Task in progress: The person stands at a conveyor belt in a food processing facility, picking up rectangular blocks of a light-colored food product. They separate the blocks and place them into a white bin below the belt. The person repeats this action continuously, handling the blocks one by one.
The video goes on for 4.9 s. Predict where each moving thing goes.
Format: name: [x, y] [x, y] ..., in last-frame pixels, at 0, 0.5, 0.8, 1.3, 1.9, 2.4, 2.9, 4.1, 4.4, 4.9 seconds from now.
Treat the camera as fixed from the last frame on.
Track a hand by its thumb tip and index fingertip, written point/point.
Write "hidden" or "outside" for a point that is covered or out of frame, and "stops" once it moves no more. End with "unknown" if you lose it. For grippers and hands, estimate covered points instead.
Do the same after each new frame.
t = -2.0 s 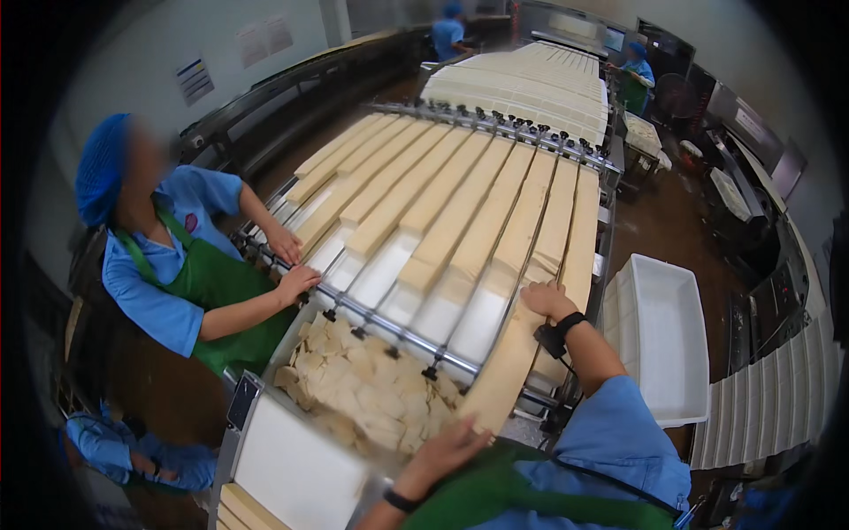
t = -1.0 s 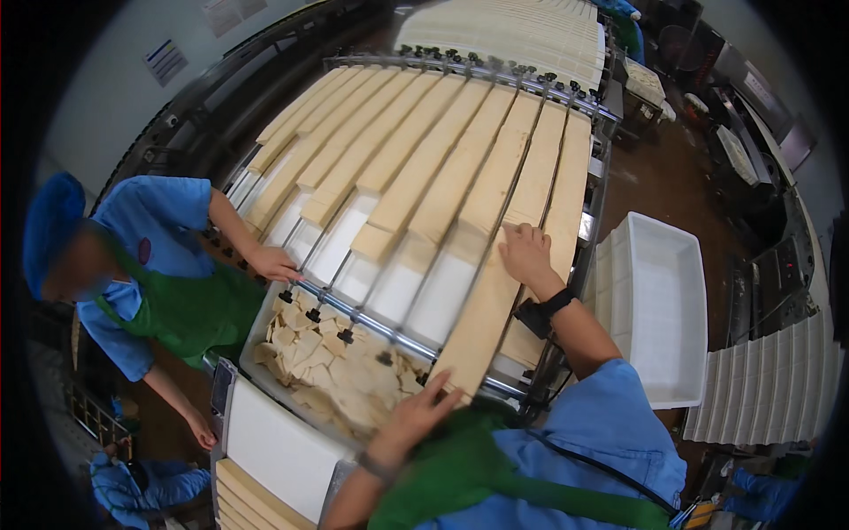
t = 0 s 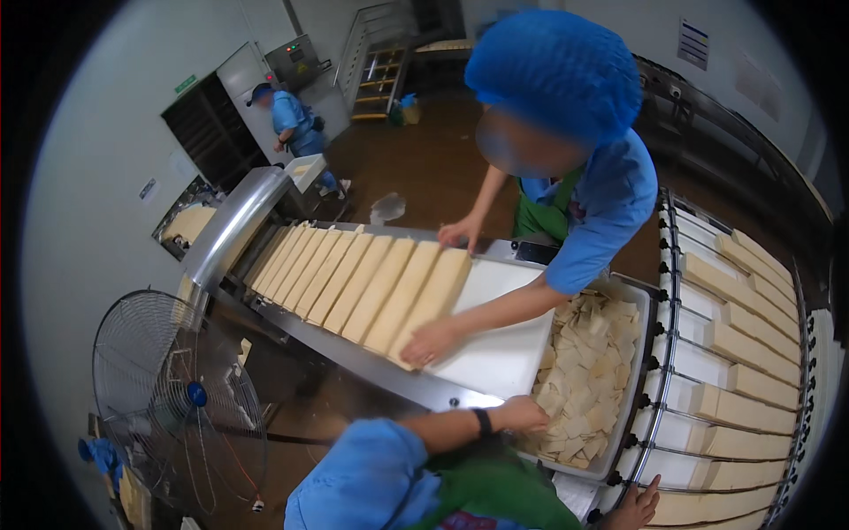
long beige food block: [378, 288] [378, 288] [378, 288] [378, 288] [378, 288] [378, 288] [378, 288] [395, 294] [443, 299] [563, 331]
left hand: [540, 428]/[533, 424] [534, 425]/[526, 423] [534, 428]/[527, 425] [526, 429]/[519, 427] [522, 428]/[514, 423] [524, 426]/[520, 424] [449, 359]/[455, 355] [396, 370]/[373, 344] [407, 370]/[398, 338] [487, 358]/[492, 321]
right hand: [622, 505]/[636, 488] [631, 495]/[654, 486] [641, 499]/[663, 488] [631, 499]/[661, 501] [623, 494]/[656, 501] [634, 492]/[659, 499] [584, 439]/[593, 435] [408, 261]/[429, 249] [471, 277]/[497, 269] [607, 325]/[641, 340]

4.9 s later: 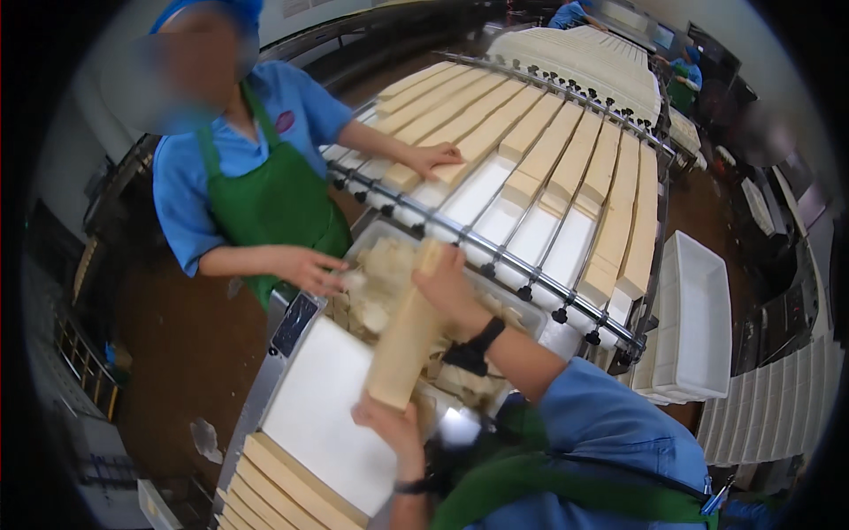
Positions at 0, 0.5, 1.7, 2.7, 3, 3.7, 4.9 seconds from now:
long beige food block: [409, 325] [450, 214] hidden hidden hidden [500, 179] [500, 179]
long beige food block: [302, 484] [302, 484] [302, 484] [322, 475] [333, 460] [494, 316] [576, 246]
left hand: [404, 404]/[368, 389] [426, 271]/[400, 247] [359, 471]/[336, 487] [382, 476]/[354, 498] [388, 473]/[356, 490] [462, 385]/[429, 357] [537, 305]/[543, 276]
right hand: [414, 272]/[443, 242] [474, 184]/[485, 180] [435, 236]/[431, 224] [280, 437]/[263, 410] [300, 405]/[290, 374] [515, 260]/[547, 238] [569, 241]/[582, 221]

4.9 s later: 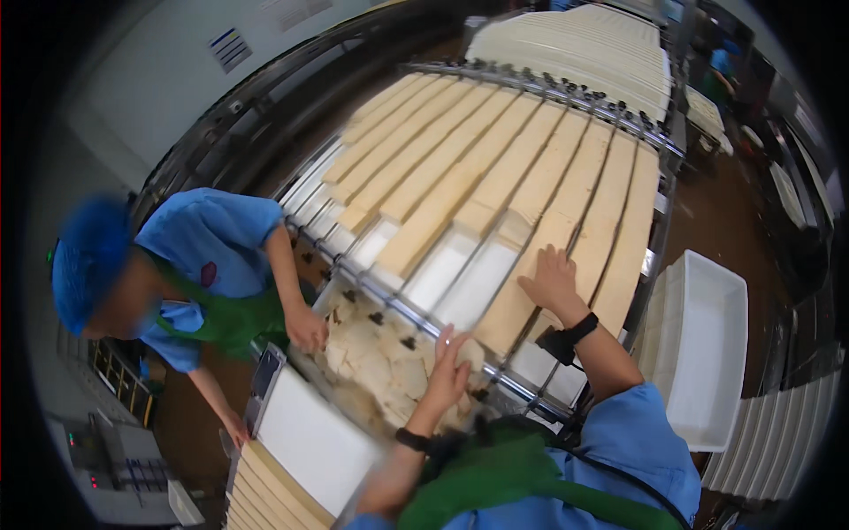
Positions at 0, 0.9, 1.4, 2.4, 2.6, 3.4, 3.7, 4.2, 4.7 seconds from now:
long beige food block: [520, 291] [421, 389] hidden hidden hidden hidden hidden hidden hidden
long beige food block: [275, 497] [275, 497] [275, 497] [296, 462] [317, 438] [445, 320] [458, 301] [481, 274] [485, 270]
small beige food offcut: hidden hidden hidden hidden hidden hidden hidden [427, 339] [357, 455]
left hand: [465, 363]/[468, 334] [283, 464]/[275, 458] [302, 511]/[295, 512] [341, 505]/[319, 501] [352, 486]/[326, 480] [411, 388]/[393, 361] [427, 368]/[409, 340] [427, 348]/[414, 322] [372, 453]/[371, 449]
right hand: [523, 279]/[544, 251] [385, 515]/[366, 524] [341, 503]/[323, 504] [281, 426]/[279, 397] [300, 404]/[313, 370] [488, 246]/[506, 242] [497, 230]/[510, 227] [463, 296]/[476, 259] [405, 364]/[401, 329]

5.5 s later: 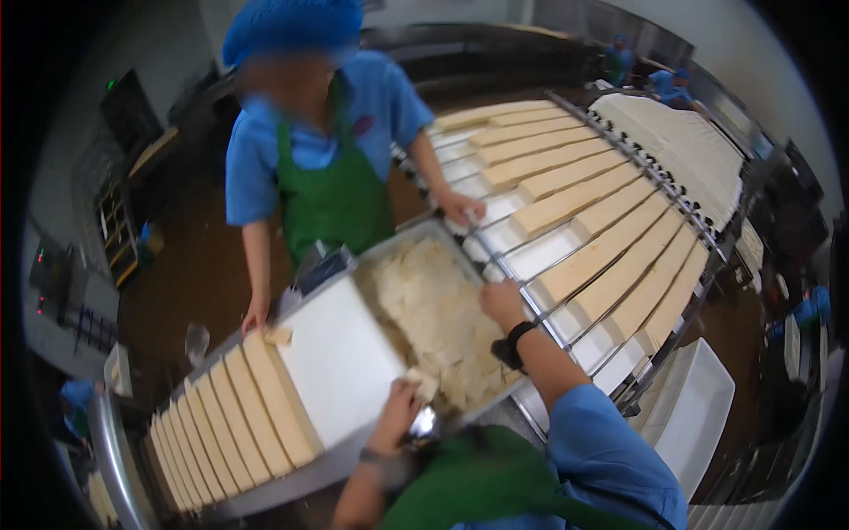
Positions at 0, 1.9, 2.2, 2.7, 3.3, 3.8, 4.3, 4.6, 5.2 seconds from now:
long beige food block: [257, 411] [277, 401] [285, 400] [383, 340] [521, 258] [564, 217] stops
left hand: [422, 401]/[418, 380] [328, 451]/[292, 453] [326, 450]/[288, 446] [371, 406]/[339, 381] [479, 298]/[466, 263] [488, 286]/[480, 263] [384, 393]/[363, 392] [416, 399]/[399, 392] [422, 411]/[414, 396]
right hand: [485, 296]/[489, 299] [255, 368]/[253, 345] [265, 355]/[266, 333] [397, 302]/[427, 282] [559, 244]/[573, 248] [506, 276]/[504, 260] [501, 272]/[498, 252] [505, 267]/[512, 241] [506, 255]/[528, 237]

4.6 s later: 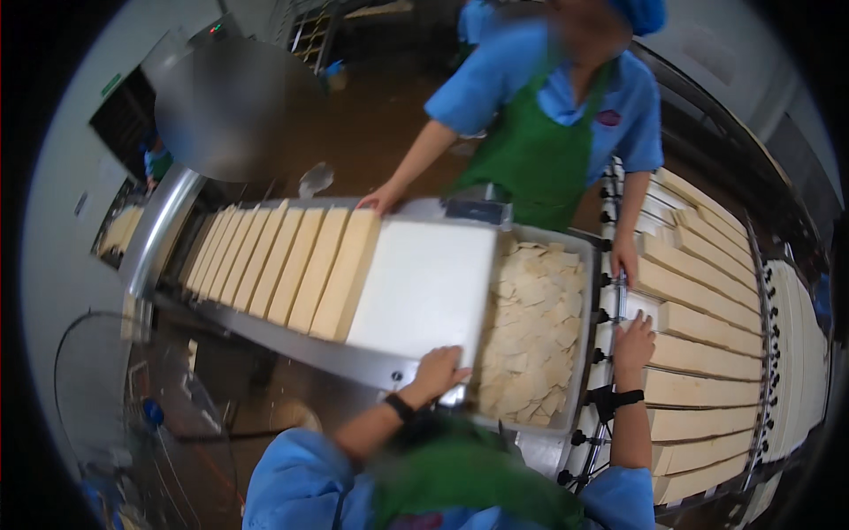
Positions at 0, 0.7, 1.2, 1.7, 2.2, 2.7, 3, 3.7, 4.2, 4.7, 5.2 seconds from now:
long beige food block: [317, 270] [317, 270] [317, 270] [340, 278] [344, 288] [464, 313] [568, 420] [597, 499] [627, 499] [643, 500] [641, 496]
left hand: [466, 370]/[458, 354] [462, 384]/[467, 367] [319, 329]/[311, 319] [337, 339]/[309, 320] [339, 349]/[313, 327] [411, 349]/[407, 312] [489, 411]/[511, 390] [517, 493]/[535, 509] [545, 500]/[552, 500] [511, 384]/[529, 375] [454, 368]/[466, 359]
right hand: [620, 329]/[642, 313] [628, 320]/[654, 321] [637, 326]/[658, 334] [397, 266]/[405, 261] [339, 241]/[356, 226] [501, 291]/[539, 294] [628, 432]/[643, 448] [639, 483]/[644, 486] [609, 501]/[622, 495] [565, 498]/[577, 488] [562, 491]/[595, 490]

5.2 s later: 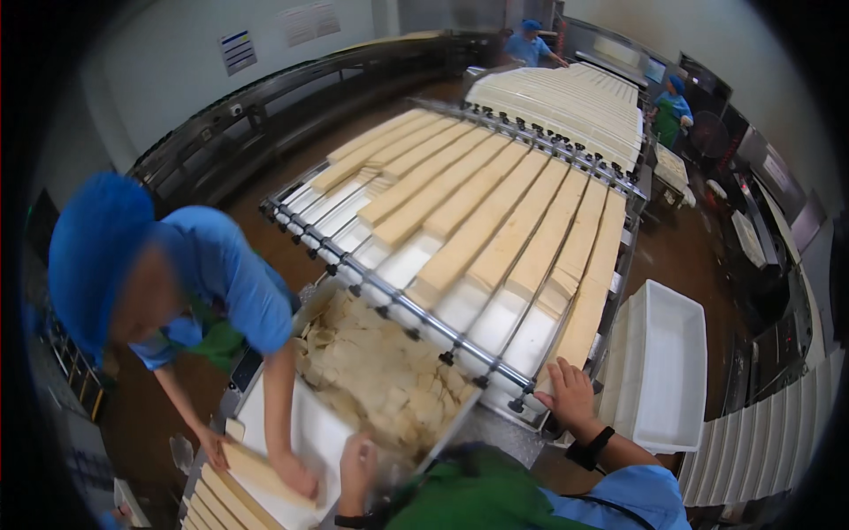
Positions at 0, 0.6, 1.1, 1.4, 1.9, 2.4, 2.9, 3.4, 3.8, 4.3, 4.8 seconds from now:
long beige food block: [239, 501] [239, 501] [263, 499] [268, 494] [286, 475] [315, 412] [427, 387] [513, 391] [524, 362] [531, 347] [535, 334]
left hand: [373, 450]/[368, 437] [347, 471]/[344, 462] outside [314, 526]/outside [317, 517]/[294, 522] [314, 467]/[287, 463] [389, 445]/[358, 418] [476, 466]/[482, 434] [487, 435]/[495, 405] [411, 425]/[411, 390] [381, 435]/[363, 413]
right hand: [538, 398]/[552, 367] [555, 374]/[575, 347] [417, 386]/[412, 364] [267, 457]/[252, 434] [239, 451]/[232, 427] [299, 358]/[310, 341] [471, 317]/[501, 297] [536, 326]/[544, 321] [542, 317]/[549, 297] [492, 409]/[514, 366] [498, 326]/[506, 303]

